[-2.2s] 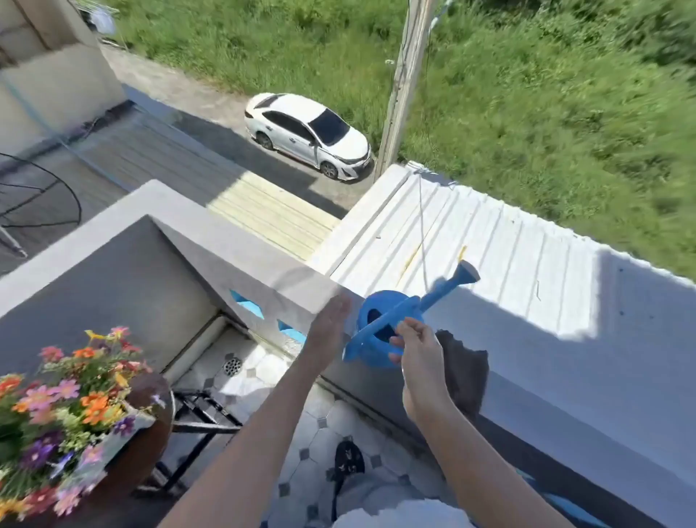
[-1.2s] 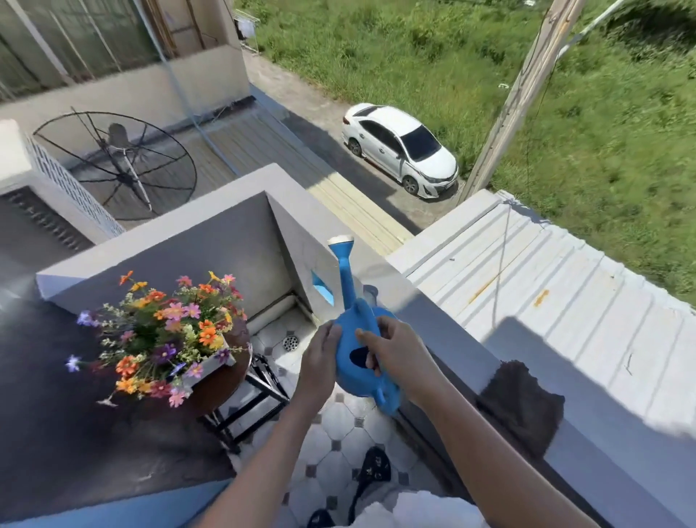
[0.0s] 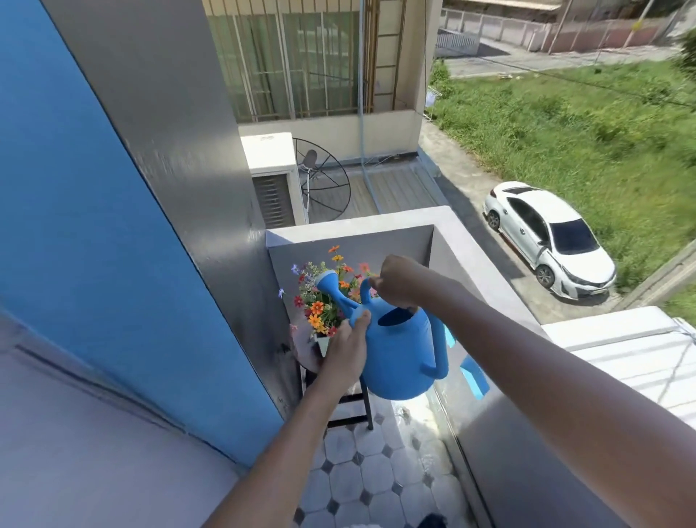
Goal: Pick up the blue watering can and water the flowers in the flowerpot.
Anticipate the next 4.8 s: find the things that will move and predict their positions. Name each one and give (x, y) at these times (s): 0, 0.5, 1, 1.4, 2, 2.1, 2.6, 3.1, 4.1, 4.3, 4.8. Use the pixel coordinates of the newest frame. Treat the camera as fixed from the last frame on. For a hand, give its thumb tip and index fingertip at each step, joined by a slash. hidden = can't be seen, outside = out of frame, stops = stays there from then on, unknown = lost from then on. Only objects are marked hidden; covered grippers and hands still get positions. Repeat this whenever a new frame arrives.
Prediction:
blue watering can: (397, 348) (419, 349) (451, 357) (424, 349) (435, 357) (446, 365) (426, 376) (401, 392) (445, 360) (429, 350) (426, 346)
left hand: (366, 308)/(377, 323) (392, 301)/(400, 326) (419, 307)/(429, 332) (392, 298)/(403, 326) (407, 304)/(414, 337) (417, 311)/(424, 340) (395, 325)/(403, 352) (366, 344)/(375, 370) (413, 306)/(420, 333) (399, 295)/(406, 322) (397, 292)/(404, 323)
right hand: (378, 282)/(384, 289) (405, 282)/(406, 289) (437, 282)/(447, 292) (404, 274)/(416, 287) (422, 284)/(434, 291) (437, 291)/(447, 298) (409, 299)/(422, 308) (376, 314)/(386, 320) (427, 283)/(441, 292) (409, 275)/(424, 283) (408, 272)/(423, 280)

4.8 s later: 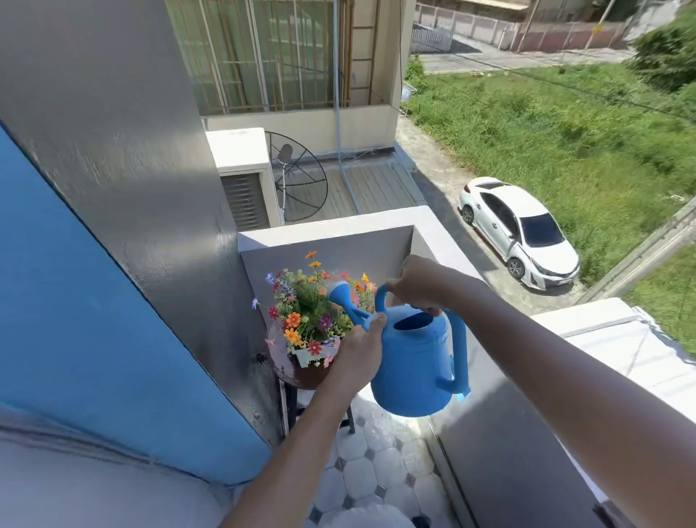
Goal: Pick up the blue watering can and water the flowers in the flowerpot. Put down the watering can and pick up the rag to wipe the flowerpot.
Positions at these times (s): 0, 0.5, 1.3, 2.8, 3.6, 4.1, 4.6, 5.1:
blue watering can: (412, 360) (451, 364) (383, 361) (577, 380) (573, 385) stops
dark brown rag: (609, 516) (609, 516) (609, 516) (609, 516) outside (610, 489) (443, 394) (405, 340)
left hand: (383, 308)/(390, 338) (421, 314)/(428, 340) (371, 329)/(370, 330) (573, 357)/(572, 359) outside/(622, 493) (598, 494)/(596, 474) (409, 383)/(419, 387) (342, 341)/(351, 343)
right hand: (394, 285)/(410, 294) (431, 282)/(450, 301) (392, 307)/(392, 331) (604, 365)/(591, 362) outside (620, 513)/(616, 499) (445, 391)/(441, 382) (402, 340)/(403, 336)

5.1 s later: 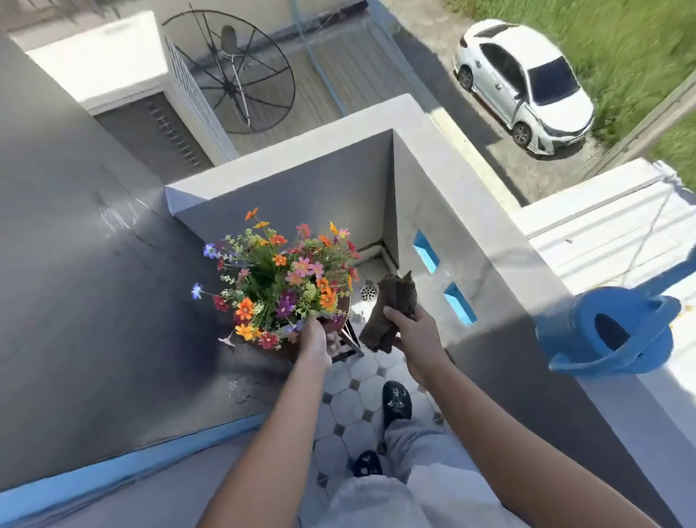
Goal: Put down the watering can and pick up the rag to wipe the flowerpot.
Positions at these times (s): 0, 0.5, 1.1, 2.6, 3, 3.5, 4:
dark brown rag: (389, 310) (381, 276) (346, 247) (357, 267) (355, 259) (325, 288) (325, 306)
white flowerpot with colorful flowers: (281, 288) (282, 306) (268, 278) (250, 218) (254, 217) (238, 228) (234, 234)
left hand: (313, 319)/(325, 319) (319, 321)/(324, 312) (284, 318)/(292, 319) (261, 316)/(263, 334) (270, 301)/(285, 316) (266, 318)/(279, 326) (257, 337)/(265, 335)
right hand: (385, 312)/(386, 305) (379, 276)/(376, 271) (342, 245)/(338, 243) (359, 247)/(362, 278) (328, 252)/(319, 263) (321, 281)/(322, 297) (321, 304)/(326, 323)

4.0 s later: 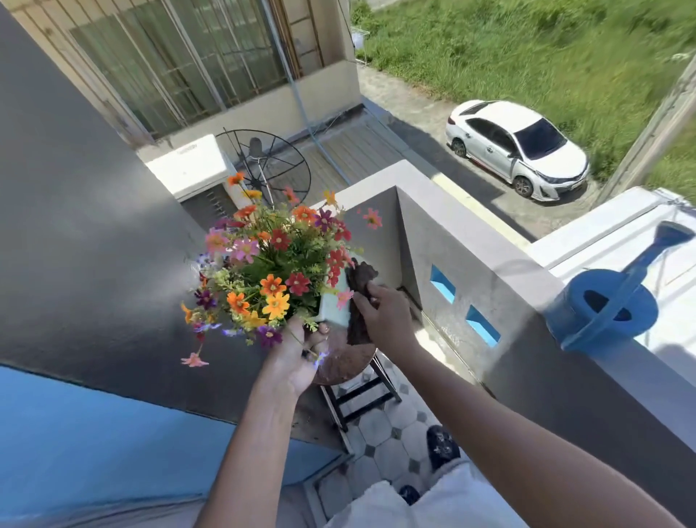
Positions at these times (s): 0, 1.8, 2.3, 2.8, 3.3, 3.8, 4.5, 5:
dark brown rag: (360, 296) (346, 288) (396, 239) (408, 247) (391, 235) (372, 235) (360, 247) (381, 230)
white flowerpot with colorful flowers: (281, 272) (282, 254) (313, 242) (330, 230) (322, 208) (306, 210) (286, 211) (296, 209)
left hand: (312, 321)/(319, 315) (307, 301)/(321, 305) (300, 297)/(301, 303) (298, 257)/(312, 293) (348, 234)/(371, 252) (342, 247)/(358, 252) (318, 253)/(337, 258) (321, 250)/(343, 254)
right hand: (357, 296)/(362, 310) (343, 261)/(338, 245) (377, 208)/(392, 222) (395, 223)/(409, 227) (380, 229)/(389, 238) (375, 218)/(368, 230) (362, 235)/(356, 248) (387, 220)/(389, 233)

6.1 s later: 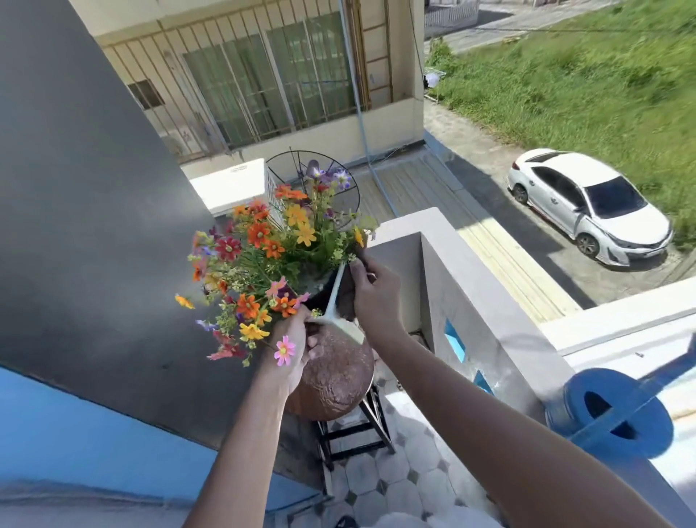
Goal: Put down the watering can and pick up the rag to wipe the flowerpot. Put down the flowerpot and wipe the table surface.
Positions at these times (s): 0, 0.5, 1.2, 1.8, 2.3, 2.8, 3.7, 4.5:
dark brown rag: (349, 285) (387, 286) (363, 296) (334, 284) (359, 261) (319, 259) (329, 308) (295, 382)
white flowerpot with colorful flowers: (289, 262) (301, 263) (304, 242) (276, 253) (275, 252) (249, 257) (256, 253) (250, 271)
right hand: (357, 259)/(346, 273) (380, 256)/(368, 256) (355, 270)/(359, 275) (320, 284)/(322, 282) (362, 256)/(359, 266) (318, 241)/(309, 250) (332, 301)/(330, 309) (303, 392)/(292, 378)

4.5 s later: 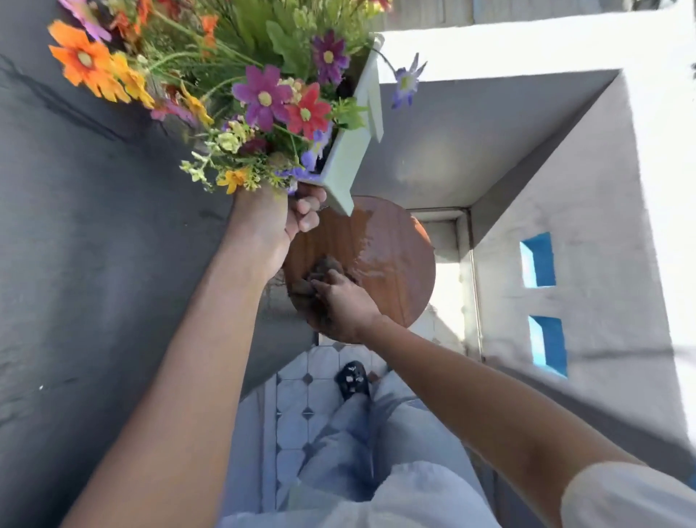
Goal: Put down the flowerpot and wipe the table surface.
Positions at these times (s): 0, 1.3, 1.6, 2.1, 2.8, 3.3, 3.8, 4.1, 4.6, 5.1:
dark brown rag: (318, 288) (343, 199) (364, 201) (351, 252) (318, 314) (401, 255) (419, 284) (406, 300) (418, 269) (383, 284)
white flowerpot with colorful flowers: (266, 87) (270, 80) (267, 87) (264, 95) (278, 138) (284, 144) (299, 136) (296, 130) (292, 114) (285, 119)
left hand: (290, 179)/(310, 178) (290, 140)/(312, 135) (289, 150)/(311, 147) (289, 167)/(312, 164) (300, 216)/(325, 210) (300, 219)/(330, 220) (314, 212)/(342, 209) (316, 204)/(343, 204) (315, 196)/(343, 191) (308, 198)/(335, 193)
right hand: (329, 307)/(314, 279) (355, 214)/(345, 190) (363, 216)/(359, 198) (356, 263)/(353, 244) (331, 336)/(315, 316) (395, 273)/(392, 253) (414, 306)/(414, 285) (402, 327)/(396, 307) (423, 269)/(419, 249) (375, 307)/(387, 278)

